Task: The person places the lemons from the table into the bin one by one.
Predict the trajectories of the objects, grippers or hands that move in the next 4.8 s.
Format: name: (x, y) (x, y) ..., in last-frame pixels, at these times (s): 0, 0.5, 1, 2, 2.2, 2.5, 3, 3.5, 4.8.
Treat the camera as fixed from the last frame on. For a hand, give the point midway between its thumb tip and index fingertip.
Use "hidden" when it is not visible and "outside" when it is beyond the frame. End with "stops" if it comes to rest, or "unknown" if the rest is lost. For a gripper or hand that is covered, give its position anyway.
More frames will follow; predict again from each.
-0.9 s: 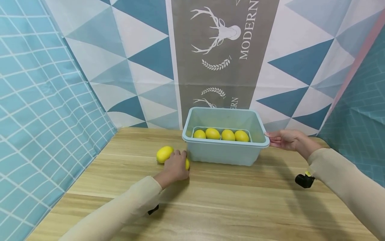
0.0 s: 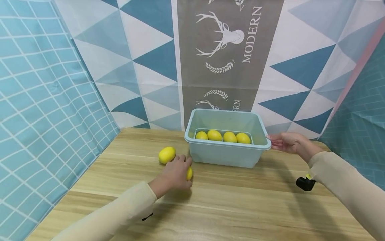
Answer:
yellow lemon: (187, 173) (196, 178) (203, 175) (207, 163) (208, 156) (207, 147) (208, 131) (214, 117) (210, 120)
left hand: (187, 174) (198, 178) (204, 175) (206, 164) (207, 158) (206, 148) (209, 132) (215, 119) (210, 122)

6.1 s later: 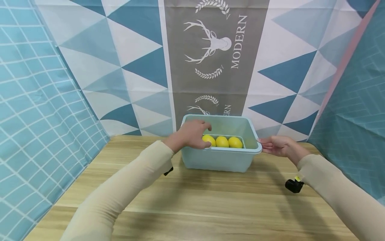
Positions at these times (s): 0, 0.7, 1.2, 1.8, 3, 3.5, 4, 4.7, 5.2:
yellow lemon: (160, 164) (160, 164) (160, 164) (162, 160) (168, 165) (169, 166) (168, 167) (171, 170) (173, 169)
left hand: (207, 137) (183, 162) (165, 169) (162, 158) (169, 167) (168, 168) (168, 170) (172, 173) (173, 171)

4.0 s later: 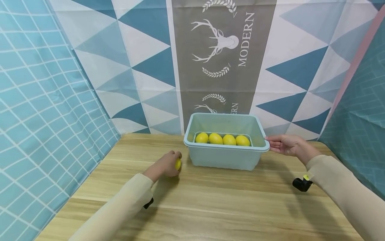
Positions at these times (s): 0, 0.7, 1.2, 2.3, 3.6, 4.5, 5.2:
yellow lemon: (176, 163) (178, 166) (181, 166) (189, 149) (200, 135) (212, 124) (219, 117)
left hand: (176, 167) (180, 169) (181, 167) (186, 151) (199, 138) (210, 128) (216, 121)

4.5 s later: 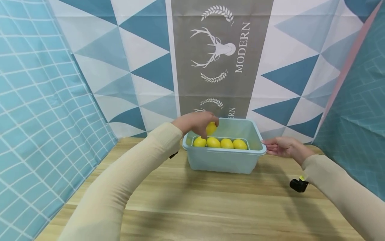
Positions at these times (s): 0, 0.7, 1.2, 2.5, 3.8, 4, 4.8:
yellow lemon: (210, 128) (217, 121) (219, 127) hidden (219, 148) stops
left hand: (208, 132) (214, 125) (217, 129) (225, 134) (187, 144) (184, 145) (180, 144)

